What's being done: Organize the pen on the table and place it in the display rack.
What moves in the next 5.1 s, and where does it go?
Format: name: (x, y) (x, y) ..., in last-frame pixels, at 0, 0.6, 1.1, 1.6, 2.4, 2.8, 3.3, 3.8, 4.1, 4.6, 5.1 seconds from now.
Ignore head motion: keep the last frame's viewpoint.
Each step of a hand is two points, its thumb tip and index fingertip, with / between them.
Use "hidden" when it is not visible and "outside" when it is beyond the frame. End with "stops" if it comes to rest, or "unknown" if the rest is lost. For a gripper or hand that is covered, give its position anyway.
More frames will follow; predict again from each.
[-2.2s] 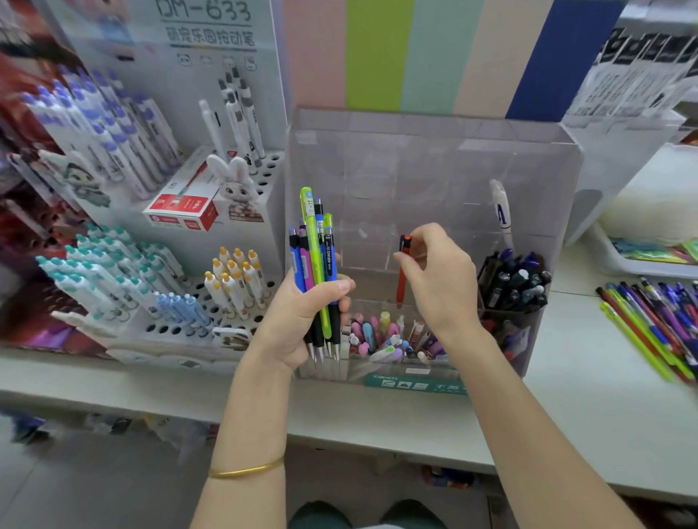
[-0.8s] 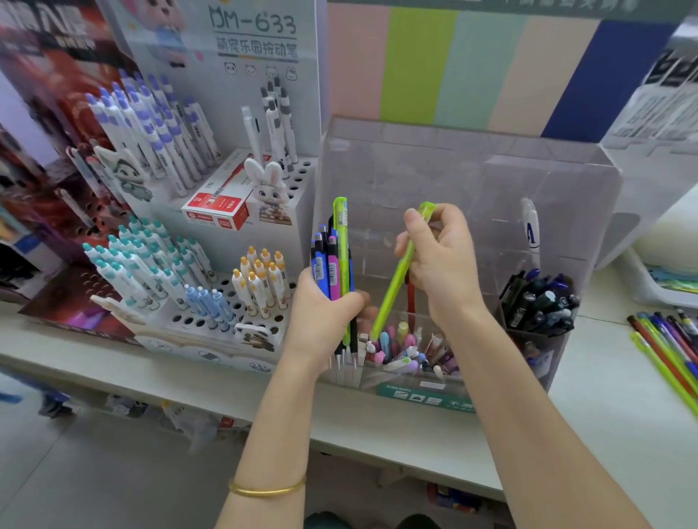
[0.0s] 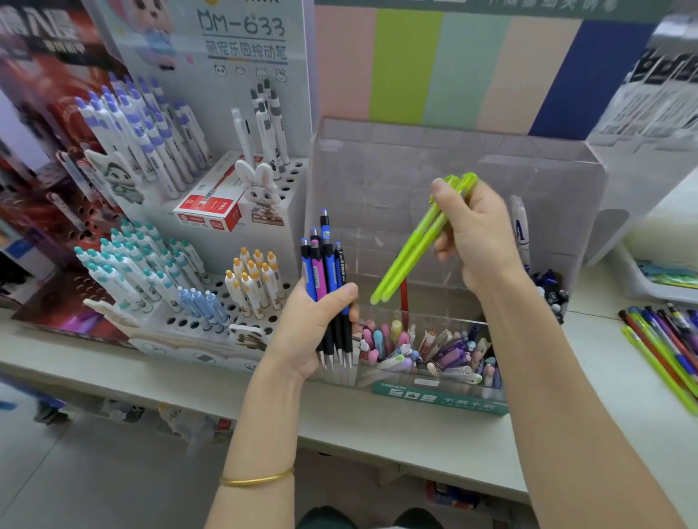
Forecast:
bunch of mostly blue and purple pens: (327, 289) (327, 288) (353, 288) (343, 281) (334, 238) (311, 179) (297, 175) (310, 178) (307, 176) (284, 170) (295, 160)
pair of lime green pens: (420, 240) (375, 294) (370, 295) stops
few blue pens with black grips: hidden hidden (377, 246) (437, 221) (380, 230) (394, 38) (339, 114) (320, 101) stops
pair of blue pens with black grips: hidden hidden hidden hidden hidden hidden hidden (333, 160) (342, 168) (373, 56) (344, 121)
left hand: (359, 289)/(348, 279) (363, 302)/(354, 280) (388, 294)/(380, 274) (373, 282)/(373, 266) (367, 230)/(363, 224) (347, 168)/(338, 172) (336, 171)/(327, 171) (343, 172)/(356, 164) (343, 160)/(357, 146) (314, 164)/(318, 161) (319, 132)/(328, 150)
right hand: (436, 180)/(442, 200) (360, 283)/(376, 265) (372, 203)/(363, 211) (455, 167)/(458, 176) (375, 191)/(383, 197) outside (327, 109)/(345, 99) (320, 117)/(331, 147) (331, 114)/(336, 131) outside (330, 97)/(355, 90)

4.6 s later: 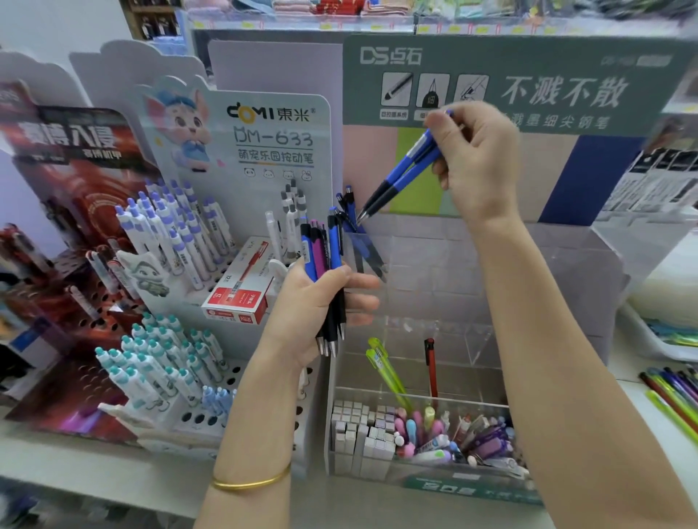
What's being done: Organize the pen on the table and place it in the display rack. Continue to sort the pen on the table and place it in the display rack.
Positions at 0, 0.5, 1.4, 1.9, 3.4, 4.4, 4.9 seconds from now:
bunch of mostly blue and purple pens: (324, 275) (339, 271) (367, 247) (373, 224) (375, 246) (418, 228) hidden
pair of blue pens with black grips: (404, 172) (369, 216) (374, 203) (374, 203) (374, 203) (374, 203) hidden
pair of blue pens with black grips: hidden hidden (405, 244) (394, 249) (361, 218) (361, 218) hidden
left hand: (349, 264)/(353, 261) (364, 246)/(363, 251) (379, 247)/(374, 234) (371, 229)/(387, 228) (384, 239)/(399, 245) (484, 286)/(494, 279) outside
right hand: (437, 110)/(431, 129) (356, 196)/(378, 190) (353, 219)/(380, 219) (390, 211)/(383, 196) (369, 227)/(372, 238) (511, 224)/(523, 211) outside

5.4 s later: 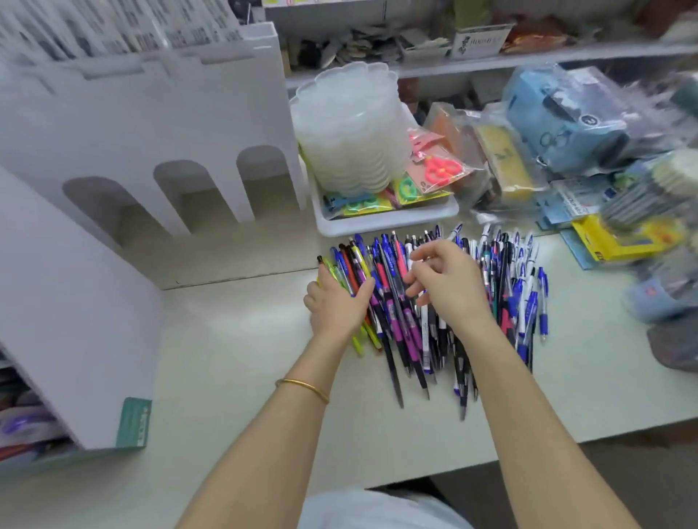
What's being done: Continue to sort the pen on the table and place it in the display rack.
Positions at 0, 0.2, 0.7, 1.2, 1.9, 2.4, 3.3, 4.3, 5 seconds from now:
bunch of assorted colored pens: (349, 297) (351, 294) (351, 293) (341, 300) (329, 294) (325, 301) (335, 300) (337, 292) (340, 307)
left hand: (368, 277)/(318, 265) (366, 278)/(322, 261) (356, 279)/(323, 257) (351, 292)/(309, 264) (344, 297)/(307, 270) (333, 288)/(307, 277) (355, 282)/(312, 272) (351, 293)/(314, 274) (355, 297)/(328, 291)
right hand: (422, 265)/(412, 256) (414, 254)/(403, 248) (407, 238)/(400, 233) (404, 236)/(396, 232) (400, 243)/(392, 238) (394, 242)/(386, 237) (391, 245)/(384, 241) (397, 247)/(389, 241) (389, 248)/(379, 245)

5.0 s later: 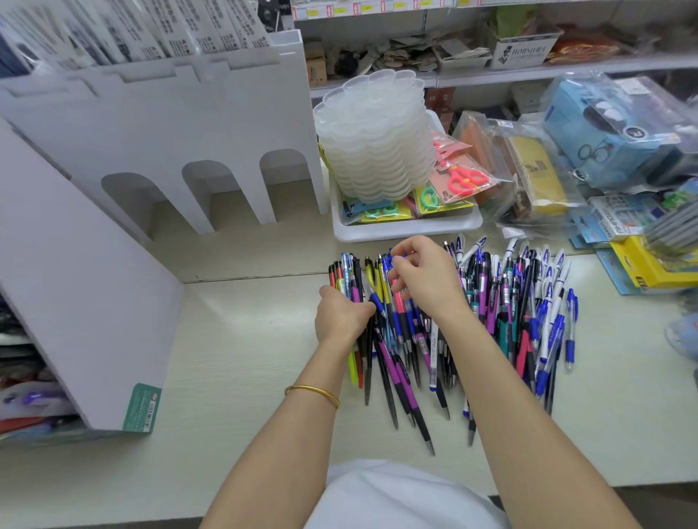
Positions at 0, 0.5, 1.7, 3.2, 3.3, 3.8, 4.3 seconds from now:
bunch of assorted colored pens: (351, 314) (345, 322) (331, 337) (336, 334) (336, 333) (300, 321) (286, 300)
left hand: (367, 305)/(339, 297) (361, 310)/(336, 304) (347, 323)/(321, 316) (349, 347)/(318, 325) (348, 347)/(318, 326) (320, 310)/(300, 296) (305, 313)/(278, 289)
right hand: (403, 257)/(392, 254) (404, 267)/(394, 263) (390, 289)/(381, 286) (399, 311)/(389, 306) (399, 311)/(389, 306) (360, 331)/(350, 320) (287, 354)/(286, 320)

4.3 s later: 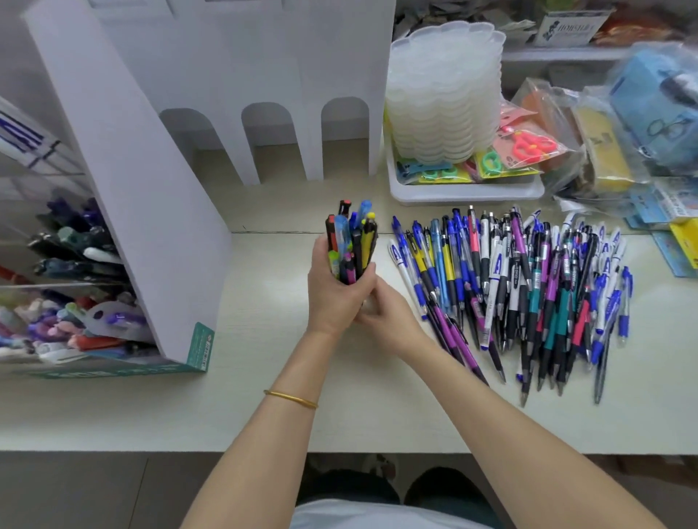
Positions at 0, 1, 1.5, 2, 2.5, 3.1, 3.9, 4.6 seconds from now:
bunch of assorted colored pens: (350, 251) (314, 272) (110, 318) outside outside outside outside outside
pair of black pens: hidden (347, 298) (176, 333) outside outside outside outside outside
pair of yellow and black pens: (366, 240) (314, 252) (96, 281) outside outside outside outside outside
pink and black pen: hidden (336, 257) (139, 285) outside outside outside outside outside
left hand: (369, 265)/(348, 237) (348, 269)/(346, 258) (145, 319)/(179, 286) outside outside outside outside outside
right hand: (344, 306)/(344, 273) (368, 247)/(359, 238) (174, 219)/(148, 201) outside outside outside outside outside

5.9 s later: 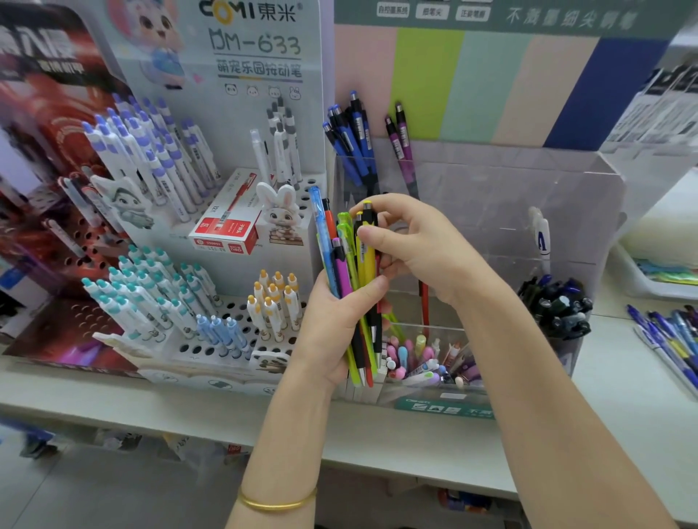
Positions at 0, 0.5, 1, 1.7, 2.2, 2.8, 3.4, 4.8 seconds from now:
bunch of assorted colored pens: (347, 286) (344, 287) (341, 287) (333, 276) (297, 240) (359, 219) (419, 210) (366, 245)
pair of yellow and black pens: (370, 262) (376, 265) (379, 264) (379, 257) (394, 243) (487, 159) (464, 143) (467, 138)
pink and black pen: hidden hidden hidden (361, 253) (331, 258) (391, 233) (452, 220) (429, 241)
left hand: (386, 275)/(372, 258) (370, 262)/(376, 258) (371, 260)/(384, 261) (360, 252)/(365, 249) (331, 238)/(325, 234) (394, 216)/(385, 201) (457, 215)/(460, 193) (416, 242)/(392, 229)
right hand: (360, 227)/(351, 210) (370, 221)/(366, 211) (377, 216)/(371, 207) (376, 218)/(366, 206) (417, 215)/(413, 201) (522, 131)/(534, 122) (453, 135)/(468, 108) (441, 186)/(433, 192)

